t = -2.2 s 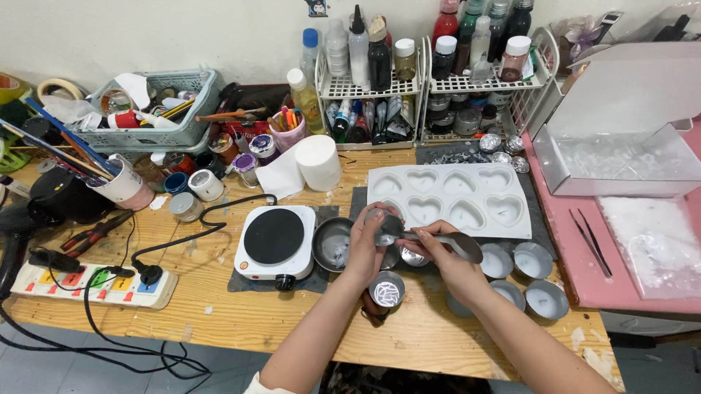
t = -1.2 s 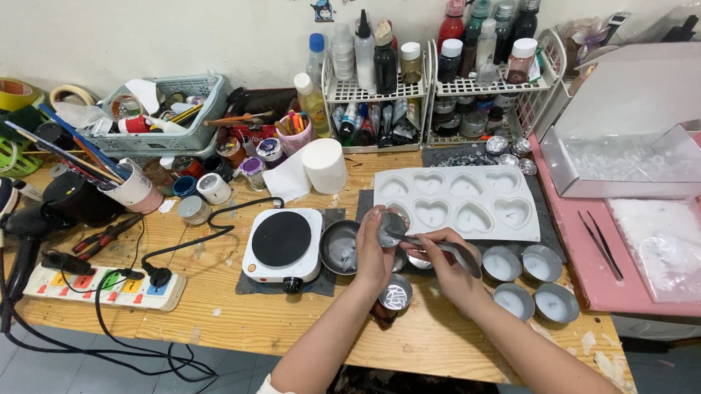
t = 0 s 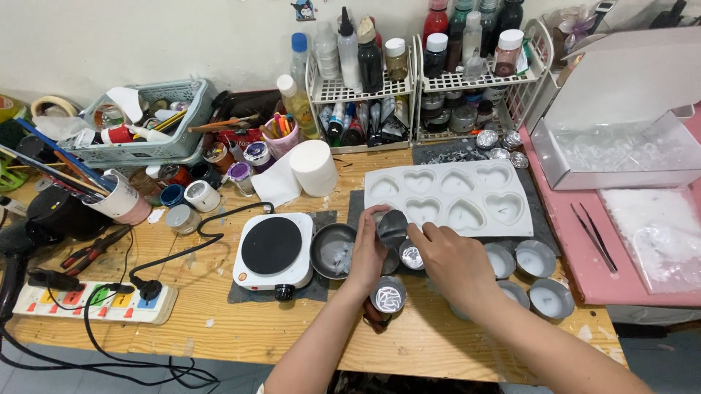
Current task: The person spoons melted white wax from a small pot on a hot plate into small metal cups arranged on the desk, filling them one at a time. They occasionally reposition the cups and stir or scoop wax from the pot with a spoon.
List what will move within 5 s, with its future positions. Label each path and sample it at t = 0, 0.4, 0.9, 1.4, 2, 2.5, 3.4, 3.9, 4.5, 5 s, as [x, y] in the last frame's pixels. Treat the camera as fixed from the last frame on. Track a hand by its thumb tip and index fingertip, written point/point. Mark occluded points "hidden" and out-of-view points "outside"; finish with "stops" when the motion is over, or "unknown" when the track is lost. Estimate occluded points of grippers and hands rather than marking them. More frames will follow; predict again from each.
metal spoon: [399, 228] [390, 224] [377, 227] [376, 231] [383, 229] [386, 229] [417, 226] [385, 234] [379, 223] [372, 225]
small metal cup: [390, 227] [379, 226] [372, 231] [374, 234] [378, 234] [382, 234] [381, 229] [383, 237] [375, 228] [370, 233]
left hand: [365, 215]/[387, 209] [351, 219]/[376, 206] [343, 222]/[368, 211] [346, 218]/[375, 216] [353, 218]/[379, 218] [361, 213]/[388, 219] [357, 208]/[384, 212] [365, 216]/[388, 218] [349, 216]/[375, 210] [346, 218]/[375, 215]
right hand: [433, 252]/[419, 227] [419, 247]/[408, 225] [408, 244]/[400, 226] [405, 245]/[398, 232] [405, 242]/[399, 240] [404, 245]/[403, 245] [419, 231]/[423, 237] [417, 254]/[413, 237] [407, 242]/[404, 223] [399, 238]/[394, 226]

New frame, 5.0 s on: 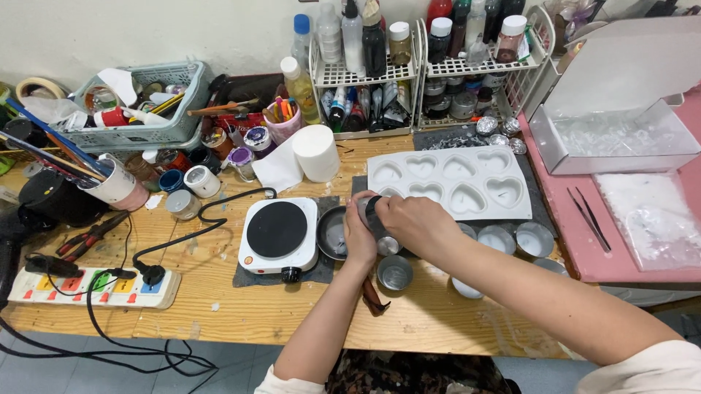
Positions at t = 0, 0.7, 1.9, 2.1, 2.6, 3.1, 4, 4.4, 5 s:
metal spoon: [375, 206] [388, 209] [416, 202] [432, 205] [448, 222] [437, 214] [429, 215] [458, 203] [401, 209]
small metal cup: [371, 214] [379, 214] [353, 208] [387, 213] [431, 248] [425, 232] [418, 234] [415, 226] [394, 213]
left hand: [347, 199]/[375, 196] [355, 198]/[386, 201] [327, 200]/[349, 185] [366, 204]/[385, 192] [389, 205]/[397, 201] [418, 235]/[416, 221] [414, 225]/[412, 218] [394, 206]/[405, 192] [367, 198]/[391, 199]
right hand: [401, 218]/[396, 206] [393, 219]/[396, 219] [413, 215]/[406, 205] [411, 220]/[411, 211] [445, 235]/[441, 229] [436, 221]/[448, 221] [427, 223]/[432, 212] [434, 209]/[434, 205] [430, 215]/[423, 201]

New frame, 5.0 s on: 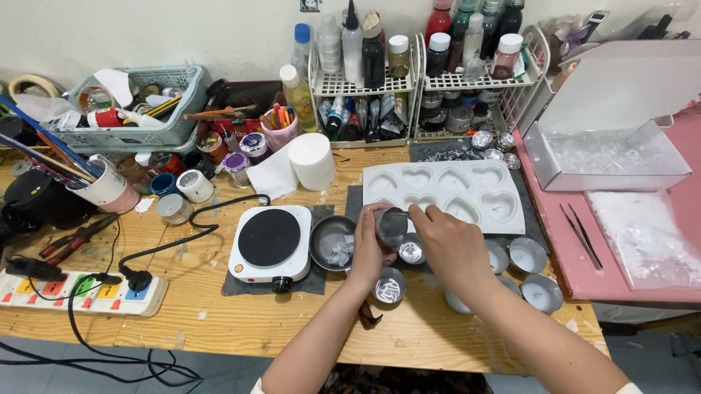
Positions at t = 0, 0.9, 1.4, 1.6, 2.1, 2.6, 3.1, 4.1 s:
metal spoon: [399, 221] [379, 222] [382, 221] [382, 221] [385, 217] [377, 222] [378, 222] [383, 225]
small metal cup: [391, 225] [375, 229] [379, 231] [380, 231] [379, 226] [372, 228] [374, 231] [378, 236]
left hand: [365, 208]/[389, 210] [351, 216]/[375, 215] [361, 212]/[384, 219] [364, 211]/[386, 220] [359, 210]/[384, 213] [347, 217]/[371, 213] [355, 212]/[379, 220] [359, 215]/[382, 222]
right hand: [427, 228]/[421, 215] [409, 226]/[398, 213] [413, 228]/[399, 213] [414, 228]/[398, 212] [417, 230]/[407, 214] [406, 227]/[396, 216] [408, 231]/[398, 223] [410, 239]/[403, 231]

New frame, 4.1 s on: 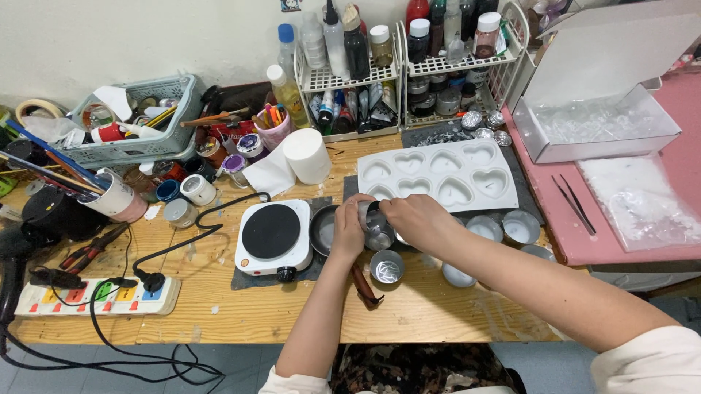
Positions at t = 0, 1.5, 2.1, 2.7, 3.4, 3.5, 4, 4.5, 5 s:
metal spoon: [375, 207] [353, 210] [352, 195] [342, 204] [348, 208] [346, 207] [344, 207] [355, 210] [359, 209]
small metal cup: [371, 218] [317, 217] [337, 211] [340, 212] [346, 212] [344, 212] [345, 213] [355, 217] [354, 214]
left hand: [351, 199]/[374, 204] [285, 215]/[313, 198] [314, 218]/[333, 191] [312, 214]/[337, 199] [321, 200]/[349, 197] [319, 201]/[346, 196] [326, 199]/[356, 201] [338, 204]/[356, 203] [329, 199]/[352, 202]
right hand: [402, 217]/[395, 210] [368, 216]/[363, 205] [386, 209]/[380, 199] [372, 214]/[363, 207] [371, 226]/[369, 219] [381, 227]/[370, 214] [376, 209]/[369, 197] [379, 221]/[375, 216] [363, 219]/[375, 234]

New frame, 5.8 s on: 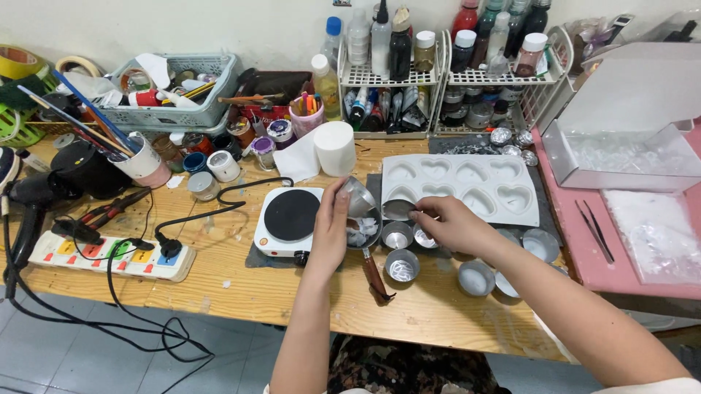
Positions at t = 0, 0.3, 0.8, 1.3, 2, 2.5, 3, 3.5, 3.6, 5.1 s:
metal spoon: [412, 211] [466, 200] [491, 216] [500, 214] [500, 212] [469, 238] [474, 236] [469, 220] [469, 220] [439, 233]
small metal cup: [356, 199] [405, 210] [434, 233] [434, 266] stops
small pot with wooden handle: [361, 228] [361, 228] [361, 228] [361, 228] [361, 228] [361, 228] [361, 228] [361, 228] [361, 228] [349, 217]
left hand: [342, 192]/[348, 179] [413, 235]/[409, 190] [430, 254]/[428, 220] [431, 288]/[435, 255] [420, 220]/[420, 212] [446, 214]/[433, 191] [418, 201]/[414, 197] [375, 208]/[366, 206] [371, 209]/[365, 207] [368, 254]/[358, 259]
right hand: [412, 216]/[413, 222] [467, 199]/[466, 214] [483, 196]/[468, 197] [493, 193]/[477, 193] [495, 196]/[479, 190] [461, 229]/[462, 229] [470, 227]/[468, 227] [468, 223]/[470, 224] [469, 223]/[470, 225] [439, 240]/[440, 226]

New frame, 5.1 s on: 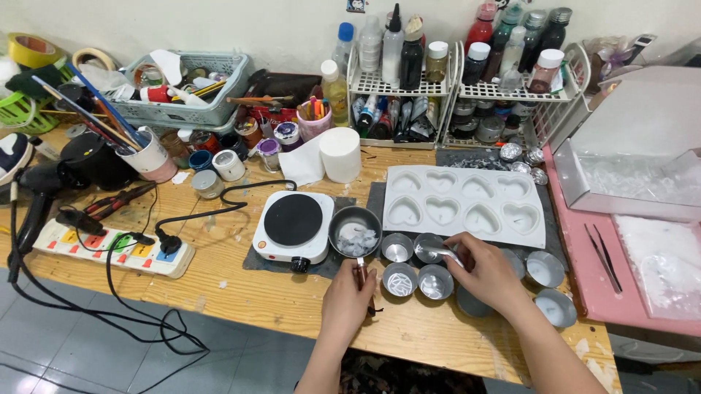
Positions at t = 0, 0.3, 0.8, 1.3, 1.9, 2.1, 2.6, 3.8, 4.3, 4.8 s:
metal spoon: [447, 253] [444, 254] [448, 258] [463, 271] stops
small pot with wooden handle: [355, 232] [353, 237] [280, 213] [275, 213] [266, 211] stops
left hand: [372, 270]/[361, 273] [359, 282]/[347, 272] [285, 251]/[277, 244] [281, 241]/[271, 233] [271, 257]/[244, 225] [263, 248]/[249, 235] [262, 243]/[250, 239] [263, 246]/[244, 230] [264, 245]/[254, 242] [260, 246]/[253, 242]
right hand: [447, 261]/[449, 246] [446, 262]/[449, 246] [443, 265]/[450, 249] [331, 298]/[321, 304] [301, 264]/[293, 278] [300, 266]/[286, 278] [301, 266]/[284, 276] [301, 264]/[294, 280] [298, 264]/[291, 278] [301, 262]/[286, 276]

